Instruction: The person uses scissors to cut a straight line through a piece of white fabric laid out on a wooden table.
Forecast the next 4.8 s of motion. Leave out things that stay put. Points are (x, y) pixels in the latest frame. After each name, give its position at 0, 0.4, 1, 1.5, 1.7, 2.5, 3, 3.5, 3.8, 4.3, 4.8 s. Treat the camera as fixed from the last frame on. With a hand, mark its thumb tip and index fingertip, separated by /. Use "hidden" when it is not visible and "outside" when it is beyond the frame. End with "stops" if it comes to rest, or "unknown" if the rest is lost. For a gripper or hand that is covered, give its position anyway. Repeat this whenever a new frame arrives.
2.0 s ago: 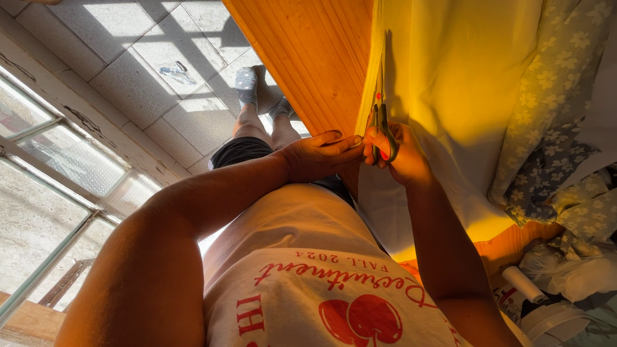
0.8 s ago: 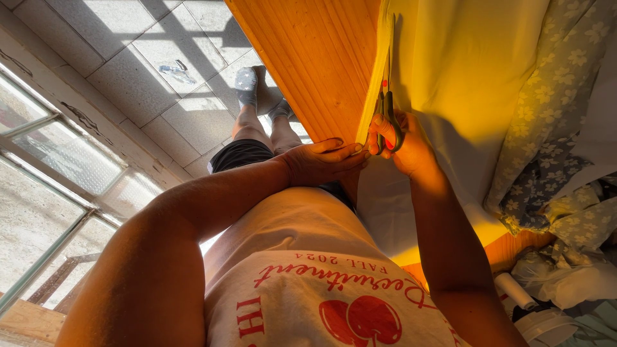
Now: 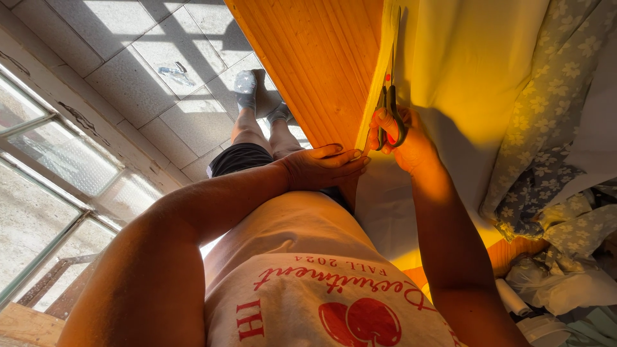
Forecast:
black and red scissors: (389, 85) (389, 83) (395, 68) (395, 66) (394, 64) (395, 49) (392, 47) (391, 46) (392, 46) (396, 31) (396, 25)
narrow white fabric strip: (370, 108) (370, 107) (373, 103) (372, 100) (372, 101) (360, 66) (357, 66) (357, 69) stops
left hand: (344, 170)/(365, 168) (345, 171)/(367, 167) (345, 171)/(367, 168) (347, 172)/(365, 168) (348, 178)/(365, 172) (355, 111)/(383, 28) (353, 104)/(381, 26) (345, 102)/(382, 27) (345, 102)/(381, 30) (345, 104)/(380, 32) (344, 103)/(379, 35)
right hand: (374, 109)/(373, 126) (375, 107)/(374, 125) (383, 93)/(380, 110) (380, 91)/(381, 110) (380, 88)/(381, 110) (381, 72)/(380, 99) (376, 76)/(377, 95) (374, 75)/(377, 92) (374, 72)/(375, 91) (379, 58)/(380, 78) (378, 52)/(377, 73)

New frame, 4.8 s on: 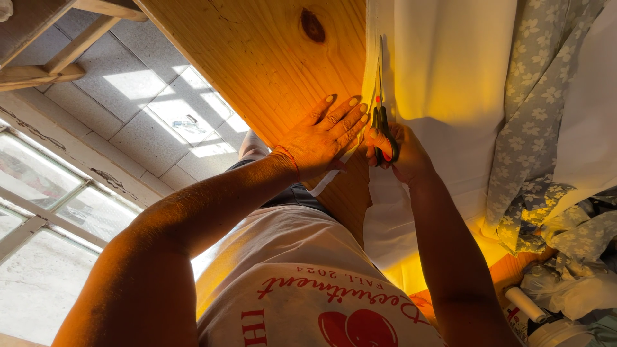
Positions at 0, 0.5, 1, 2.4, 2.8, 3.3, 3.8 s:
black and red scissors: (379, 105) (380, 99) (381, 98) (383, 86) (383, 83) (381, 83) (399, 144)
large white fabric sheet: (445, 120) (445, 120) (445, 120) (445, 120) (445, 120) (445, 120) (451, 106)
narrow white fabric strip: (351, 147) (352, 146) (353, 146) (357, 139) (357, 139) (361, 131) (357, 126)
left hand: (344, 169)/(365, 117) (344, 169)/(364, 120) (344, 170)/(364, 121) (346, 169)/(364, 123) (346, 169)/(365, 122) (345, 170)/(364, 124) (347, 205)/(351, 167)
right hand: (367, 129)/(369, 141) (368, 122)/(370, 135) (372, 120)/(372, 135) (372, 110)/(377, 124) (372, 108)/(378, 124) (370, 107)/(376, 124) (390, 178)/(395, 175)

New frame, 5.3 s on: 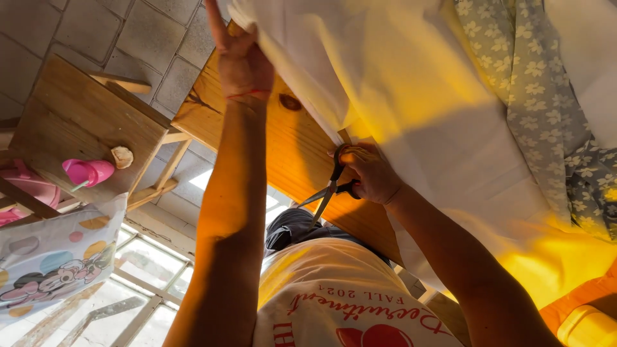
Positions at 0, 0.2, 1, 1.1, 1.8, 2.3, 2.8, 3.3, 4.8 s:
black and red scissors: (332, 187) (334, 180) (381, 159) (376, 156) (347, 155) (341, 153) stops
large white fabric sheet: (424, 111) (426, 105) (395, 107) stops
narrow white fabric strip: (335, 138) (335, 138) (331, 145) (329, 144) (329, 145) (321, 152) (320, 151) (316, 151) (306, 136)
left hand: (262, 29)/outside (227, 48)/(195, 6) (322, 160)/(320, 154) (314, 168)/(314, 157) (325, 162)/(319, 156) (314, 174)/(314, 169) (313, 175)/(314, 168) (314, 178)/(312, 181) (297, 130)/(297, 139)
right hand: (348, 184)/(339, 161) (336, 191)/(335, 161) (393, 189)/(406, 185) (387, 186)/(402, 183) (352, 179)/(375, 178) (347, 179)/(367, 175) (344, 175)/(363, 173) (343, 176)/(362, 175) (349, 176)/(356, 174)

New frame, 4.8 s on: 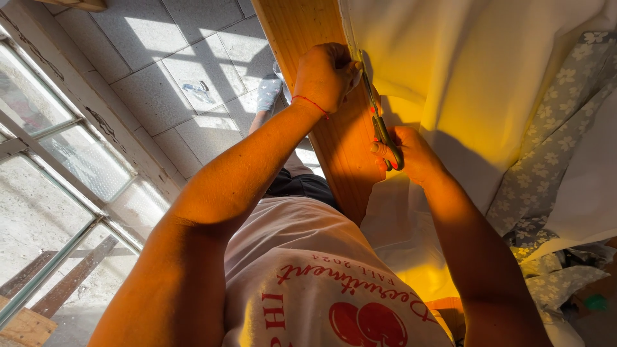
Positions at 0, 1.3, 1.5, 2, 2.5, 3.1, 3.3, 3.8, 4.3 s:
black and red scissors: (375, 116) (365, 101) (364, 95) (361, 87) (362, 88) (362, 84) (358, 74) (357, 68) (354, 49)
narrow white fabric strip: (354, 75) (351, 82) (350, 85) (349, 84) (345, 42) stops
left hand: (357, 63)/(353, 73) (354, 64)/(348, 76) (355, 66)/(348, 76) (354, 68)/(347, 77) (344, 22)/(345, 31) (345, 20)/(344, 26) (344, 22)/(342, 29) (344, 22)/(337, 32) (345, 25)/(336, 31)
right hand: (372, 146)/(378, 148) (358, 132)/(372, 137) (359, 127)/(363, 131) (356, 119)/(360, 125) (356, 121)/(362, 127) (357, 118)/(364, 123) (356, 107)/(359, 114) (350, 104)/(357, 111) (346, 84)/(356, 97)

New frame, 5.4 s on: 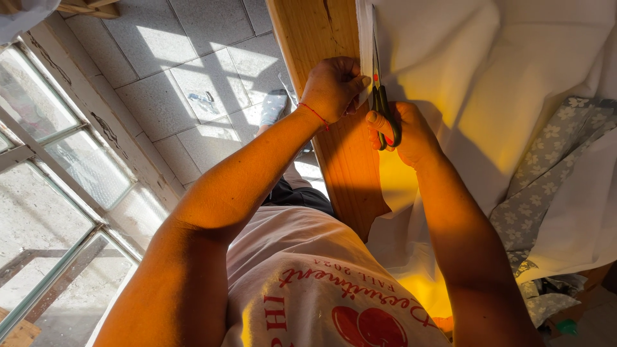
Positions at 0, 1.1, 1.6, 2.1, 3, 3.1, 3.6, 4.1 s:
black and red scissors: (377, 83) (377, 56) (379, 46) (380, 38) (380, 15) (379, 12) (427, 112) (443, 249)
narrow white fabric strip: (366, 72) (367, 51) (368, 49) (369, 47) (369, 46) (368, 45) (213, 17) (409, 222)
left hand: (369, 78)/(364, 87) (368, 83)/(368, 89) (368, 84)/(368, 89) (369, 85)/(369, 90) (368, 90)/(368, 95) (368, 91)/(367, 95) outside (520, 62)/(527, 73)
right hand: (368, 113)/(374, 125) (365, 82)/(372, 104) (365, 74)/(371, 96) (366, 67)/(373, 94) (365, 42)/(374, 67) (364, 40)/(375, 64) (396, 150)/(398, 143) (424, 281)/(420, 271)

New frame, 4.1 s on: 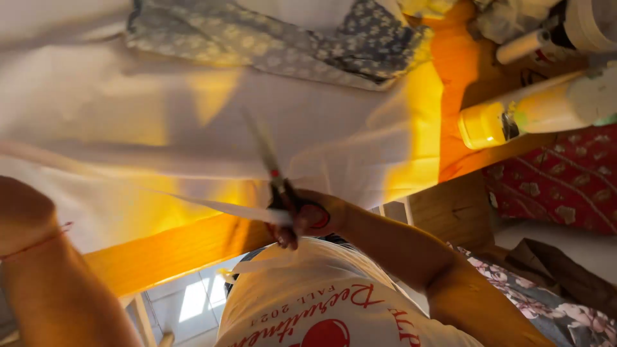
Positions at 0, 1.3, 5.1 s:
black and red scissors: (277, 179) (418, 157) (482, 109)
large white fabric sheet: (212, 130) (212, 130) (277, 102)
narrow white fabric strip: (231, 208) (526, 29) hidden
left hand: (6, 120)/(25, 108) (489, 5)/(482, 19) unknown
right hand: (299, 216)/(289, 214) (429, 175)/(432, 173) (470, 154)/(468, 154)

